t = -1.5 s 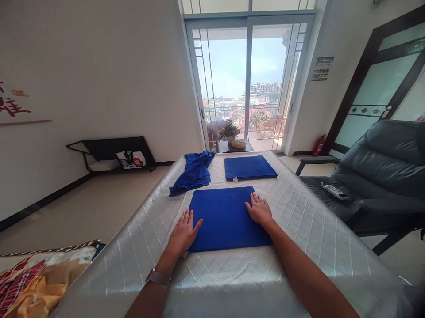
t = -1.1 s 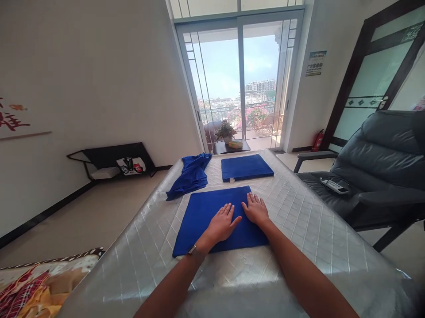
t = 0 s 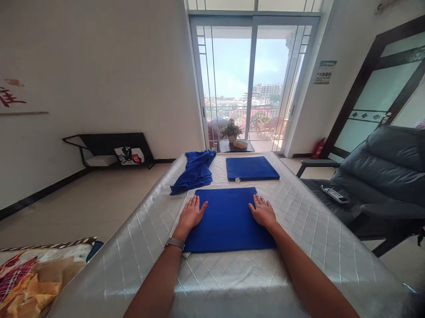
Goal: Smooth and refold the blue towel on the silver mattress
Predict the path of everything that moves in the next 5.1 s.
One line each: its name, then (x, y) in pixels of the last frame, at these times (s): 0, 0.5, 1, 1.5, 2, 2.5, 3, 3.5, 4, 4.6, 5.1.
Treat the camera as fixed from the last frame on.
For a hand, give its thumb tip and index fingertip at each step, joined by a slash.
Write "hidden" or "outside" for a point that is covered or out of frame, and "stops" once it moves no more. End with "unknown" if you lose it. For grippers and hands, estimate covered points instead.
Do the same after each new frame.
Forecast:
left hand: (206, 203)/(197, 197) (207, 202)/(198, 196) (207, 203)/(198, 197) (237, 205)/(231, 195) (245, 197)/(239, 190) (210, 196)/(202, 190) (211, 195)/(202, 189) (211, 195)/(203, 189) (210, 195)/(202, 189) (253, 210)/(250, 199) (235, 205)/(228, 196)
right hand: (250, 204)/(254, 195) (248, 195)/(252, 188) (247, 195)/(253, 188) (248, 195)/(252, 188) (248, 196)/(252, 188) (248, 196)/(252, 188) (248, 196)/(253, 188) (249, 195)/(253, 187) (250, 205)/(254, 196) stops

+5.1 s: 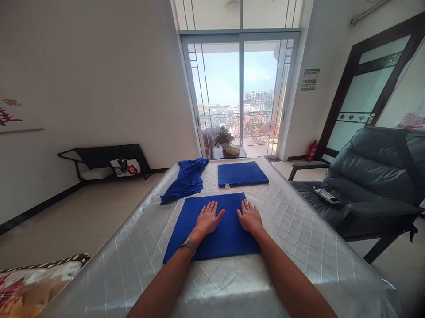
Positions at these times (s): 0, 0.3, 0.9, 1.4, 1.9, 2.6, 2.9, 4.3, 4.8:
left hand: (223, 212)/(218, 204) (198, 216)/(192, 208) (199, 215)/(192, 208) (198, 216)/(190, 208) (242, 220)/(239, 210) (197, 226)/(191, 215) (196, 226)/(190, 215) (206, 246)/(204, 229) (197, 252)/(194, 233)
right hand: (238, 210)/(243, 201) (238, 210)/(243, 201) (238, 212)/(244, 202) (239, 219)/(244, 209) (240, 220)/(244, 209) (239, 219)/(244, 208) (240, 221)/(245, 209) (239, 236)/(245, 222) (239, 237)/(246, 221)

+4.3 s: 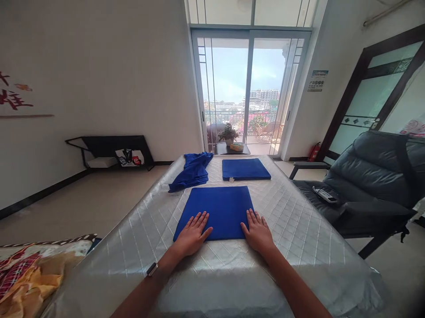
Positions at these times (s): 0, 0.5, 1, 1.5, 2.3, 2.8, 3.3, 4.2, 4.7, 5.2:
left hand: (212, 229)/(210, 215) (204, 234)/(200, 218) unknown
right hand: (242, 223)/(247, 211) (242, 223)/(248, 211) (242, 214)/(248, 204) (242, 211)/(248, 201) (242, 211)/(247, 201) (242, 211)/(248, 202) (240, 199)/(245, 192) stops

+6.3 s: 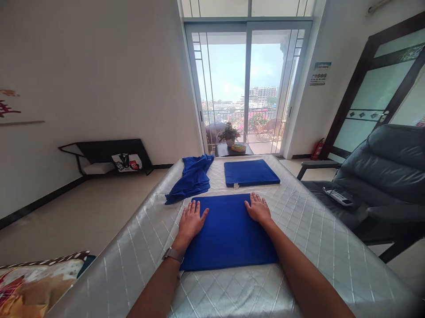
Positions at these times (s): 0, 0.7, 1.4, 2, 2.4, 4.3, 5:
left hand: (207, 210)/(198, 202) (248, 202)/(242, 195) (209, 203)/(201, 196) (208, 203)/(200, 196) (209, 201)/(203, 194) (305, 233)/(304, 267) (329, 258)/(334, 265)

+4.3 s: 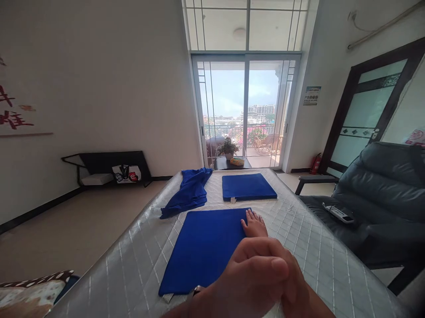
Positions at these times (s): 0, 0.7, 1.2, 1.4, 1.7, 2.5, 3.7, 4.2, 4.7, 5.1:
left hand: (284, 247)/(285, 283) (307, 274)/(314, 282) unknown

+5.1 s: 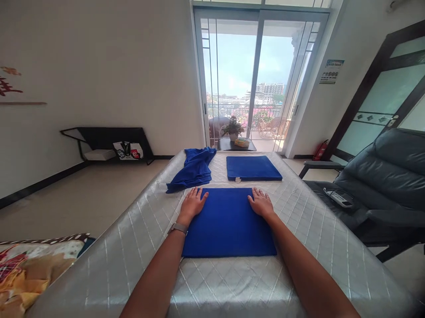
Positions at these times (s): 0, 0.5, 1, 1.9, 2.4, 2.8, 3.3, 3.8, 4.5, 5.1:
left hand: (208, 194)/(201, 189) (203, 192)/(195, 188) (264, 198)/(262, 193) (212, 195)/(205, 189) (212, 194)/(205, 188) (213, 194)/(205, 188) (242, 206)/(239, 194) (252, 204)/(247, 195) (206, 204)/(197, 197) (208, 203)/(201, 193)

